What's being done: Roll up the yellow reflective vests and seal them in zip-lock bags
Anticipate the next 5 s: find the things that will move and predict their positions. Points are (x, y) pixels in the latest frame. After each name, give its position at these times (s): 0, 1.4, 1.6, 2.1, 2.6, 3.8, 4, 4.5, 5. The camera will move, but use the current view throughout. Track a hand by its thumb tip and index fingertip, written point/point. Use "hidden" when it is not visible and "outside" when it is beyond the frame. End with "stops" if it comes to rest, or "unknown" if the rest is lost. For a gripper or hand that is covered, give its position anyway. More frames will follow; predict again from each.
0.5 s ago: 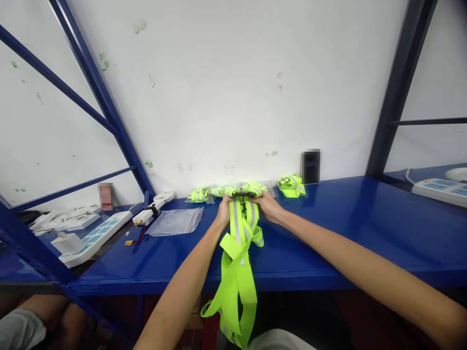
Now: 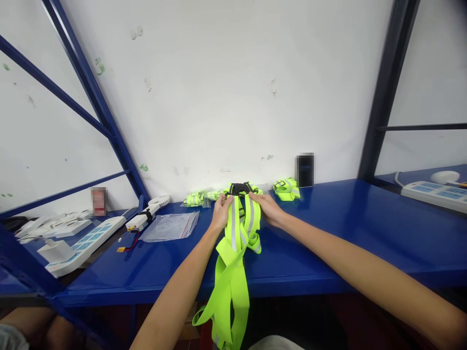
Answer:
yellow reflective strap vest: (235, 245) (236, 248) (235, 249) (236, 249) (236, 248) (241, 242) (237, 242) (242, 239) (233, 234)
left hand: (234, 196)/(230, 199) (240, 202)/(238, 202) (240, 205)/(236, 197) (240, 201)/(240, 202) (223, 193)/(236, 195) unknown
right hand: (248, 194)/(248, 202) (250, 199)/(251, 200) (250, 202)/(246, 192) (251, 201)/(244, 200) (244, 210)/(245, 190) (254, 206)/(252, 194) (255, 208)/(248, 202) (254, 206)/(249, 185) (248, 199)/(243, 200)

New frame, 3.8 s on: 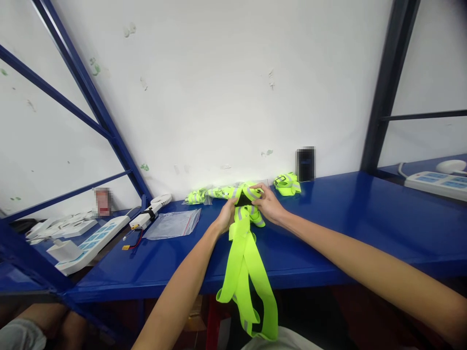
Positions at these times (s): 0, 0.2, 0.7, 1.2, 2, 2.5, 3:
yellow reflective strap vest: (242, 238) (238, 238) (242, 235) (234, 230) (237, 230) (239, 228) (241, 226)
right hand: (253, 202)/(252, 191) (255, 204)/(248, 198) (254, 202)/(248, 181) (248, 195)/(243, 197) (248, 202)/(247, 190) (254, 197)/(251, 190) (259, 198)/(246, 181)

